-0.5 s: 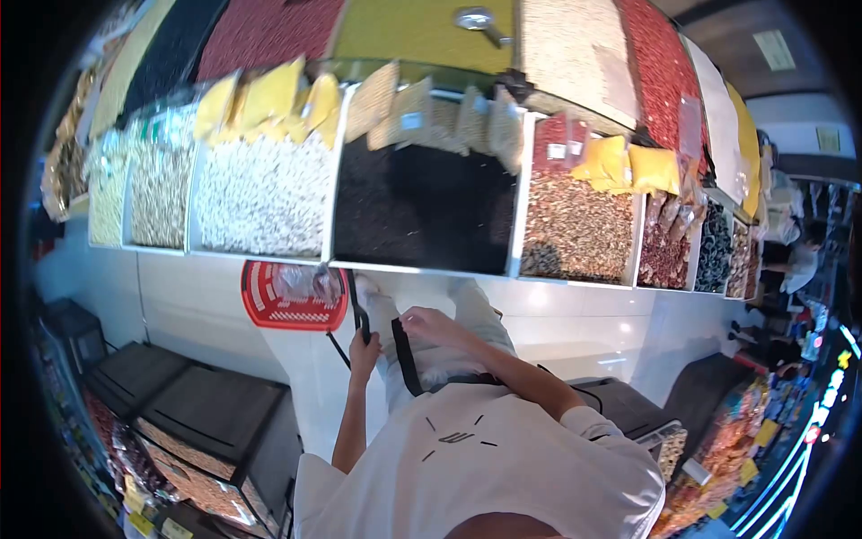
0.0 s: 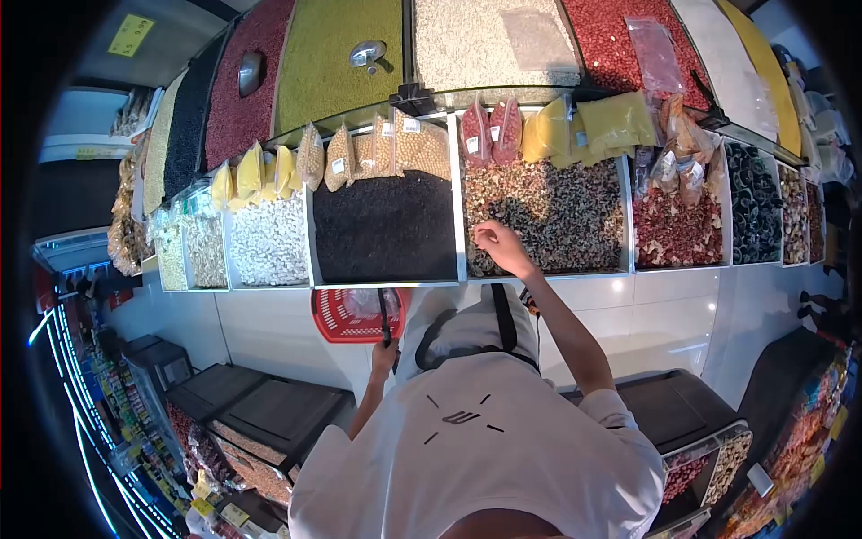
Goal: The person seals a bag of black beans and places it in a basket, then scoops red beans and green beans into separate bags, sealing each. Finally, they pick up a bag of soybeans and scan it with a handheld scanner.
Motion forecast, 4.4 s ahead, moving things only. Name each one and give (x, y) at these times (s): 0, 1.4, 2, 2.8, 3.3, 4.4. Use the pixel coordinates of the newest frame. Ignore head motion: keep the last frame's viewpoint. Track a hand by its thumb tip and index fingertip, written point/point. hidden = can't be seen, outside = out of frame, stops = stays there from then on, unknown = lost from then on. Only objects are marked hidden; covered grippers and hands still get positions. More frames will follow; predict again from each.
clear zip bag of soybeans: (381, 148) (415, 149) (470, 199) (499, 219) (501, 209) (467, 227)
left hand: (395, 336)/(396, 346) (399, 120)/(403, 144) (441, 186)/(443, 189) (460, 223)/(450, 192) (454, 221)/(437, 188) (447, 249)/(448, 220)
right hand: (476, 238)/(475, 232) (508, 244)/(510, 232) (478, 220)/(485, 181) (492, 242)/(488, 224) (483, 240)/(485, 214) (474, 272)/(483, 225)

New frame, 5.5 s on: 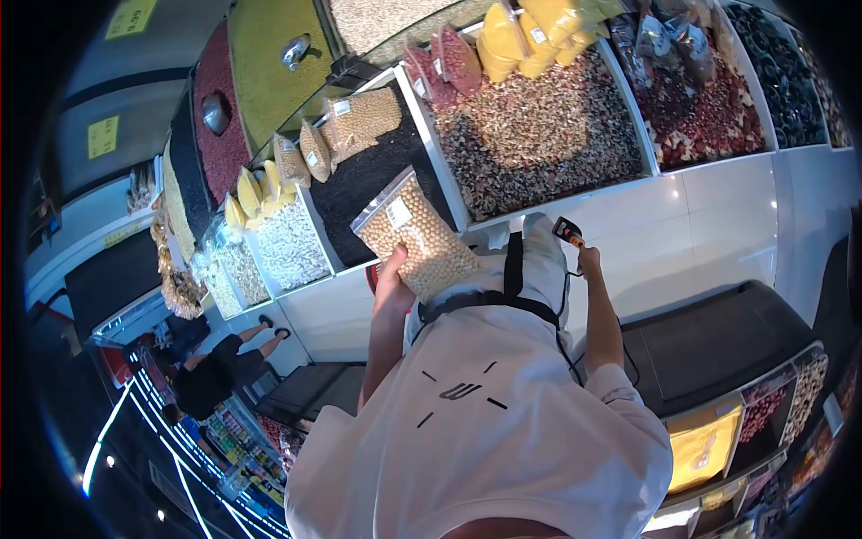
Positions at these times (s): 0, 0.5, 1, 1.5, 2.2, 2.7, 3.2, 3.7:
clear zip bag of soybeans: (415, 239) (461, 251) (411, 243) (410, 266) (385, 248) (378, 252) (372, 255) (392, 267)
black and orange handheld scanner: (570, 233) (590, 232) (469, 236) (416, 152) (443, 236) (437, 237) (555, 234) hidden
left hand: (395, 247)/(412, 231) (417, 257)/(482, 224) (371, 258)/(419, 188) (391, 289)/(406, 229) (389, 258)/(389, 227) unknown
right hand: (582, 249)/(578, 256) (626, 263)/(616, 260) (503, 262)/(489, 247) (430, 188)/(420, 169) (475, 272)/(459, 239) (471, 272)/(453, 238) (558, 266)/(570, 239) (512, 233)/(509, 222)

